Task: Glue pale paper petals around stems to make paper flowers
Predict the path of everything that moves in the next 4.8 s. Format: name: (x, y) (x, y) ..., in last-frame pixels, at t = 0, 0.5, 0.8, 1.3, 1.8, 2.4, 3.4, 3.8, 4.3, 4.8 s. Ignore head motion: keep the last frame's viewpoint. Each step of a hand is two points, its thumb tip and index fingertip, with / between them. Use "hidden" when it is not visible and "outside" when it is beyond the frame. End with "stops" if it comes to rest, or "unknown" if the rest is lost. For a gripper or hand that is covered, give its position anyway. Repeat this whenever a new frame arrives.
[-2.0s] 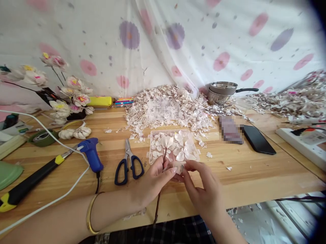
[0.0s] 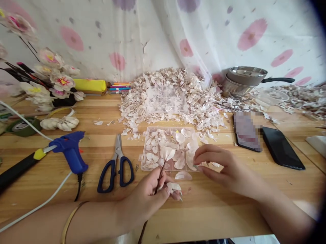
paper flower on brown stem: (168, 154) (173, 159) (175, 159) (171, 157) (171, 156) (163, 149) (162, 152) (163, 152) (155, 146) (167, 155)
pale paper petal: (174, 188) (181, 186) hidden hidden hidden hidden hidden hidden hidden hidden
pale paper petal: hidden hidden hidden hidden hidden hidden hidden hidden (176, 172) (178, 200)
left hand: (176, 185)/(162, 189) (178, 192)/(166, 197) (178, 191)/(164, 195) (177, 188)/(164, 192) (178, 186)/(164, 191) (171, 180)/(160, 189) (169, 183)/(159, 190) (171, 183)/(159, 190) (165, 176)/(161, 183) (172, 197)/(159, 197)
right hand: (199, 169)/(193, 170) (189, 182)/(187, 186) (199, 145)/(196, 140) (183, 181)/(186, 182) (194, 161)/(192, 160) (191, 159)/(185, 152) (182, 158)/(179, 159) (181, 161)/(178, 161) (188, 182)/(182, 185) (192, 198)/(182, 198)

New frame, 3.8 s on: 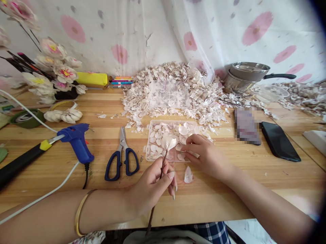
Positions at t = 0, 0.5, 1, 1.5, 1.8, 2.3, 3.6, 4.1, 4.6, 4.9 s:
paper flower on brown stem: (169, 142) (161, 137) (173, 145) (178, 153) (186, 162) (188, 169) (191, 180) (171, 183) (189, 203) (190, 198)
pale paper petal: hidden (182, 161) (184, 185) (190, 184) (193, 173) (193, 173) hidden hidden hidden hidden
left hand: (177, 170)/(166, 178) (172, 164)/(167, 171) (179, 182)/(166, 183) (184, 185)/(173, 189) (180, 179)/(171, 194) (181, 183)/(172, 201) (184, 179)/(167, 198) (159, 184)/(145, 197) (176, 179)/(154, 214) (177, 187)/(156, 209)
right hand: (185, 152)/(181, 153) (194, 169)/(188, 172) (197, 183)/(189, 182) (200, 180)/(199, 181) (195, 166)/(196, 168) (195, 167)/(192, 169) (206, 158)/(200, 157) (204, 163)/(198, 159) (203, 213)/(181, 182) (202, 215)/(184, 180)

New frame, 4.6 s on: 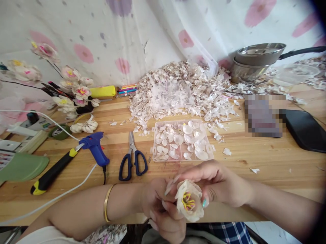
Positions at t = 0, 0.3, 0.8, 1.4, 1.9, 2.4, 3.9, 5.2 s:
paper flower on brown stem: (190, 201) (190, 196) (185, 173) (186, 176) (188, 179) (185, 179) (186, 168) (167, 148)
pale paper petal: hidden hidden hidden hidden hidden hidden (196, 140) (187, 170)
left hand: (177, 178)/(160, 211) (177, 185)/(161, 207) (181, 183)/(165, 199) (180, 183)/(167, 200) (179, 186)/(176, 202) (172, 181)/(171, 203) (176, 174)/(175, 191) (182, 172)/(172, 171)
right hand: (201, 211)/(178, 181) (201, 212)/(182, 179) (200, 215)/(180, 156) (208, 233)/(178, 161) (218, 225)/(179, 159) (230, 241)/(178, 167) (199, 143)/(191, 136) (194, 168)/(189, 169)

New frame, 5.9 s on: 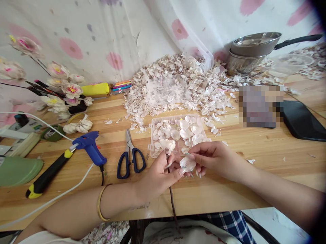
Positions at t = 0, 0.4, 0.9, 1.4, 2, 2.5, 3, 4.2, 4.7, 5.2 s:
paper flower on brown stem: (168, 146) (179, 173) (188, 178) (189, 176) (186, 172) (166, 148) (173, 149) (194, 198) (192, 186) (194, 179)
pale paper petal: (187, 163) (189, 157) (194, 165) (194, 165) (190, 164) (196, 168) (196, 183) (196, 179) (199, 174) (198, 170)
left hand: (186, 169)/(171, 167) (191, 200)/(171, 197) (193, 217)/(170, 199) (192, 214)/(171, 198) (194, 206)/(170, 194) (179, 168)/(165, 174) (192, 180)/(172, 171) (197, 219)/(182, 230) (199, 207)/(182, 210) (201, 202)/(180, 198)
right hand: (186, 157)/(187, 163) (193, 154)/(188, 156) (191, 161)/(191, 166) (190, 162)/(189, 168) (193, 167)/(183, 168) (190, 160)/(182, 155) (188, 167)/(181, 156) (196, 180)/(192, 188) (200, 176)/(206, 191) (201, 171)/(215, 187)

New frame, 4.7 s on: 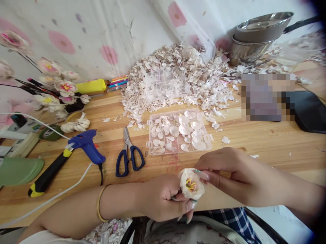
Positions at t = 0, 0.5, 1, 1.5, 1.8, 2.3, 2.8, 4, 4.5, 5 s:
paper flower on brown stem: (191, 184) (193, 177) (175, 156) (164, 127) (168, 134) (157, 128) (165, 128) (181, 138) (180, 143) (182, 141)
pale paper petal: hidden hidden hidden (197, 136) (186, 168) (182, 165) (191, 157) (186, 145) (187, 150) (185, 146)
left hand: (198, 206)/(180, 209) (200, 201)/(179, 197) (169, 165)/(168, 181) (169, 151)/(158, 153) (180, 152)/(180, 157) (182, 158)/(158, 157) (168, 142)/(164, 156) (172, 149)/(170, 156) (179, 151)/(171, 159) (175, 144)/(162, 162)
right hand: (199, 175)/(205, 190) (200, 169)/(215, 185) unknown

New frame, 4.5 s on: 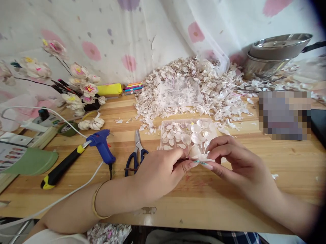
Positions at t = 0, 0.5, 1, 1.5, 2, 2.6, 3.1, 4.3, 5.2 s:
paper flower on brown stem: (195, 152) (199, 151) (179, 165) (192, 183) (206, 195) (203, 184) (200, 183) (193, 172) (205, 195)
left hand: (194, 161)/(183, 168) (193, 152)/(177, 170) (179, 170)/(160, 187) (191, 194)/(171, 197) (202, 202)/(181, 203) (201, 187)/(180, 201) (201, 186)/(178, 197) (194, 174)/(192, 195) (203, 186)/(198, 221)
right hand: (205, 164)/(207, 162) (216, 164)/(222, 145) (215, 162)/(216, 150) (212, 172)/(201, 160) (213, 183)/(221, 194) (212, 173)/(217, 185) (211, 176)/(218, 190) (212, 183)/(203, 181) (218, 188)/(226, 195)

